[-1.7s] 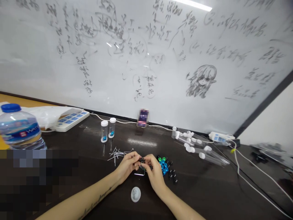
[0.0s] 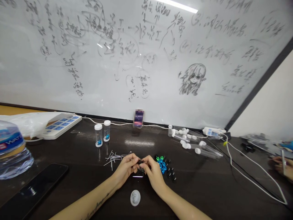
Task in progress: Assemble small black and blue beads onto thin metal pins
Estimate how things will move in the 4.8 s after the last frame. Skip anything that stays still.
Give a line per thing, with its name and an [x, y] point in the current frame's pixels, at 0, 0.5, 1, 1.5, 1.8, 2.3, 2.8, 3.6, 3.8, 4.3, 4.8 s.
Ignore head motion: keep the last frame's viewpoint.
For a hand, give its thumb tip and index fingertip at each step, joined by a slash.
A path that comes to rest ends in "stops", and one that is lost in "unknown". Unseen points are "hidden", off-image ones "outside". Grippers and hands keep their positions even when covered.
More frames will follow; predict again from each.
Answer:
right hand: [142, 163]/[142, 166] [140, 164]/[142, 164] [140, 164]/[143, 165] [143, 161]/[143, 172] [142, 161]/[142, 169] [143, 162]/[142, 172] [142, 163]/[143, 173] [140, 163]/[142, 172] [145, 160]/[142, 175] [143, 162]/[142, 159] [144, 161]/[142, 162]

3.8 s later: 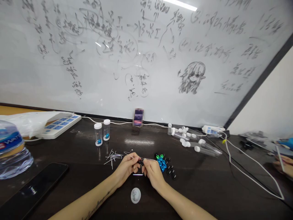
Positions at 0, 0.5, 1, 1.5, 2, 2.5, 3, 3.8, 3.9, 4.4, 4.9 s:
right hand: [145, 159]/[142, 173] [144, 160]/[142, 158] [144, 160]/[143, 160] [145, 158]/[145, 166] [143, 162]/[142, 161] [141, 162]/[142, 162] [141, 162]/[143, 163] [143, 160]/[142, 162] [142, 161]/[142, 162] [142, 162]/[142, 163] [142, 161]/[142, 156]

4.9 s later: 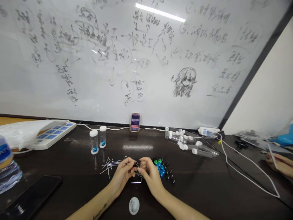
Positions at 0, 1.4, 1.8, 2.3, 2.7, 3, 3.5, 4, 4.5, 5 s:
right hand: [139, 168]/[140, 163] [141, 166]/[138, 168] [139, 168]/[137, 165] [141, 165]/[141, 172] [139, 168]/[138, 166] [140, 167]/[140, 161] [141, 166]/[141, 169] [139, 169]/[141, 170] [142, 165]/[142, 172] [142, 164]/[141, 169]

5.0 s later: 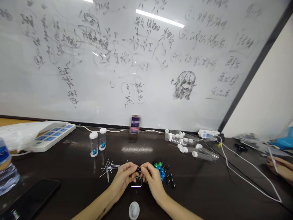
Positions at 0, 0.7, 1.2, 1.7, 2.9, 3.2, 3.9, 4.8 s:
right hand: [142, 167]/[141, 172] [140, 171]/[140, 169] [141, 172]/[140, 170] [140, 172]/[140, 169] [143, 167]/[141, 166] [143, 167]/[141, 170] [140, 171]/[140, 173] [140, 172]/[140, 173]

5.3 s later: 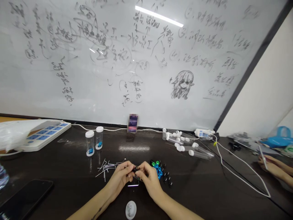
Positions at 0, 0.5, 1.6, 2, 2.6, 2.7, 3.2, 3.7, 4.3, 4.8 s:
right hand: [137, 170]/[138, 174] [136, 171]/[138, 174] [138, 170]/[137, 168] [137, 171]/[138, 172] [137, 171]/[138, 172] [137, 171]/[137, 172] [138, 172]/[138, 172] [138, 167]/[138, 173] [138, 169]/[138, 175] [137, 170]/[139, 176]

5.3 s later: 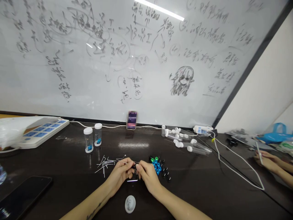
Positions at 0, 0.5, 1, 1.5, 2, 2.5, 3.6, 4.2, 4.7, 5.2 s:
thin metal pin: [137, 163] hidden hidden hidden hidden [138, 163] hidden [144, 164] [144, 164] hidden
right hand: [137, 164]/[138, 175] [135, 168]/[138, 169] [135, 166]/[138, 173] [135, 168]/[137, 167] [135, 168]/[138, 167] [137, 164]/[137, 173] [135, 167]/[137, 169] [136, 165]/[137, 176] [136, 165]/[138, 174] [136, 167]/[138, 171]

